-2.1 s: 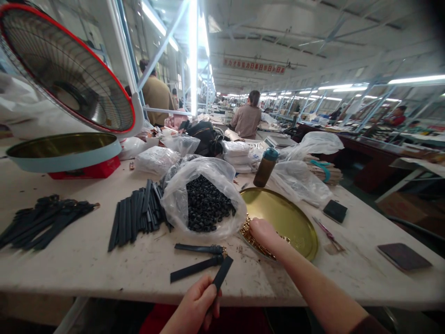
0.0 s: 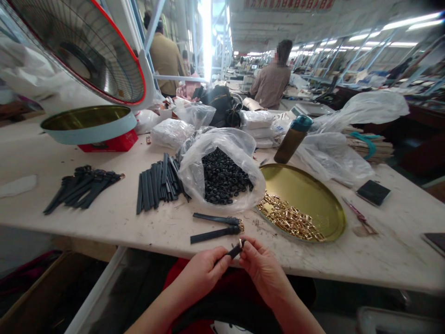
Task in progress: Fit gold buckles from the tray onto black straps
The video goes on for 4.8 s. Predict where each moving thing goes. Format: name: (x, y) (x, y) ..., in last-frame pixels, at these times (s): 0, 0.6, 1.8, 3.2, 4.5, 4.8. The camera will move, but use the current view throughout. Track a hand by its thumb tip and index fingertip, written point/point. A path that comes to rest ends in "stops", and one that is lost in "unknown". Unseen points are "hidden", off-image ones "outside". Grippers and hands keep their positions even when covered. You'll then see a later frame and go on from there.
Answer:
black strap: (234, 251) (239, 245) (239, 253) (237, 260) (224, 234) (227, 246)
gold buckle: (241, 244) (232, 257) (234, 260) (228, 263) hidden hidden
small black loop: hidden hidden hidden hidden (233, 227) (231, 245)
left hand: (232, 258)/(230, 271) (237, 253)/(233, 264) (236, 261)/(230, 273) (234, 265)/(230, 281) (226, 234)/(226, 242) (229, 252)/(232, 254)
right hand: (243, 245)/(240, 241) (238, 249)/(235, 253) (232, 264)/(233, 258) (234, 267)/(239, 271) (236, 225)/(237, 232) (233, 243)/(232, 242)

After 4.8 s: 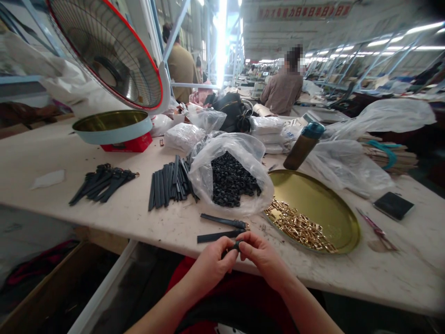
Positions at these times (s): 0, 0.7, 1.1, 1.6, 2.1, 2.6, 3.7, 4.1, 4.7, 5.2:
black strap: (234, 247) (230, 260) (231, 265) (238, 287) (231, 278) (231, 272) (232, 306) (233, 277) (234, 242) (232, 250)
gold buckle: hidden (236, 256) (248, 257) hidden hidden hidden hidden hidden hidden hidden
small black loop: (237, 246) (238, 264) (237, 264) (240, 288) (234, 278) hidden (235, 308) (240, 278) (239, 242) (240, 250)
left hand: (235, 253)/(238, 255) (232, 259)/(227, 254) (235, 271)/(238, 266) (238, 293)/(244, 281) (231, 291)/(239, 288) (229, 282)/(234, 279) (228, 323)/(235, 315) (233, 284)/(235, 289) (235, 245)/(233, 251) (231, 253)/(228, 259)
right hand: (239, 243)/(238, 243) (236, 259)/(232, 264) (240, 256)/(246, 263) (245, 285)/(241, 287) (239, 273)/(238, 275) (236, 270)/(232, 268) (242, 306)/(240, 307) (248, 282)/(239, 278) (249, 245)/(242, 240) (245, 254)/(239, 247)

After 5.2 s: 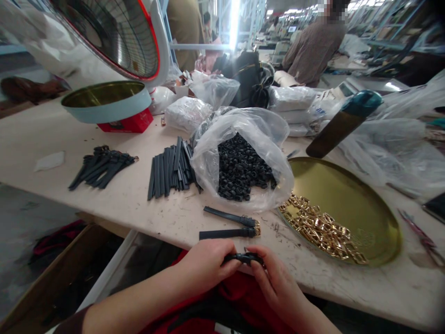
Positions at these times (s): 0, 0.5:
black strap: (238, 257) (221, 307)
small black loop: (247, 258) (241, 287)
left hand: (236, 261)/(233, 266) (235, 288)/(236, 297)
right hand: (253, 264)/(246, 254) (252, 290)/(246, 293)

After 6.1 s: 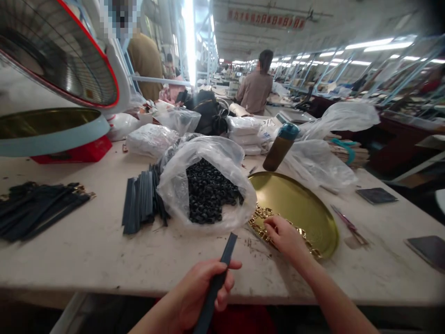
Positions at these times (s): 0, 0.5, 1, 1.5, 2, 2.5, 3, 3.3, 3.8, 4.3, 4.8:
black strap: (217, 282) (212, 278) (207, 301) (205, 265) (207, 272) (218, 273) (219, 261) (221, 261) (221, 265) (211, 279) (211, 265)
gold buckle: hidden hidden hidden hidden hidden hidden hidden hidden (233, 272) (227, 286) (226, 270)
small black loop: hidden hidden (234, 208) (221, 247) (217, 260) (217, 274) hidden hidden hidden hidden hidden
left hand: (227, 266)/(237, 267) (220, 254)/(232, 258) (218, 282)/(219, 268) (205, 273)/(205, 285) (204, 278)/(202, 292) (215, 284)/(212, 301) (218, 267)/(218, 276) (220, 265)/(219, 274) (231, 276)/(228, 277) (225, 286)/(224, 294) (221, 268)/(222, 274)
right hand: (265, 227)/(263, 227) (236, 206)/(232, 203) (233, 210)/(231, 208) (222, 242)/(220, 243) (220, 265)/(223, 255) (222, 276)/(220, 260) (241, 249)/(238, 249) (259, 228)/(260, 229) (235, 272)/(240, 276) (230, 294)/(227, 292) (227, 275)/(222, 275)

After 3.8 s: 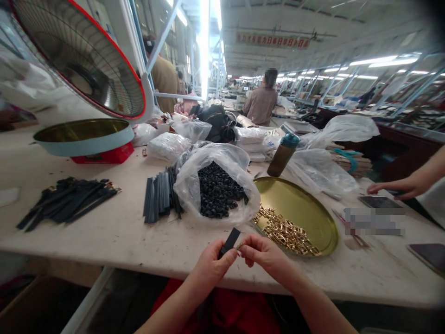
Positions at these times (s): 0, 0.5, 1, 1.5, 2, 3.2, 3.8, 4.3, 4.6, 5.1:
black strap: (229, 243) (221, 249) (220, 243) (229, 256) (225, 264) (232, 266) (232, 268) (227, 240) (222, 231) (226, 248)
gold buckle: (238, 249) (234, 256) (232, 246) (235, 248) (230, 255) (228, 269) (226, 267) hidden hidden hidden
small black loop: hidden hidden hidden hidden hidden hidden hidden hidden (237, 200) (234, 241)
left hand: (237, 250)/(234, 254) (232, 253)/(231, 262) (229, 245)/(229, 252) (229, 258)/(230, 271) (230, 268)/(229, 278) (233, 270)/(228, 283) (232, 271)/(227, 285) (226, 245)/(228, 244) (221, 233)/(221, 242) (227, 248)/(226, 262)
right hand: (240, 247)/(244, 253) (236, 260)/(233, 262) (234, 249)/(230, 251) (236, 246)/(236, 247) (233, 254)/(232, 255) (233, 267)/(233, 270) (231, 271)/(233, 271) (236, 212)/(235, 219) (235, 203)/(236, 204) (235, 237)/(235, 237)

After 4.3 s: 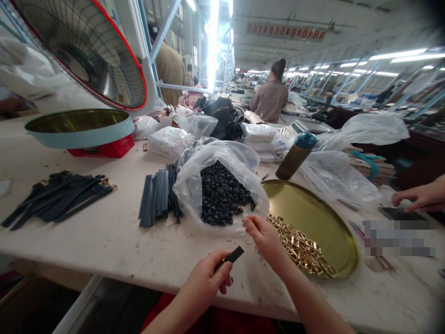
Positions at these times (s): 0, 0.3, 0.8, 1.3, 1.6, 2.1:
black strap: (232, 257) (225, 245) (231, 270) (240, 288) (239, 286) (231, 283)
gold buckle: hidden hidden hidden (238, 289) (234, 287) (240, 276)
small black loop: hidden (243, 207) (241, 262) (243, 286) (240, 285) (239, 289)
left hand: (231, 264)/(232, 261) (225, 248)/(224, 257) (232, 270)/(230, 287) (239, 297)/(239, 311) (234, 294)/(238, 277) (234, 282)/(229, 278)
right hand: (243, 223)/(241, 230) (241, 210)/(242, 211) (243, 259)/(242, 255) (243, 293)/(244, 285) (250, 286)/(240, 284) (240, 288)/(239, 290)

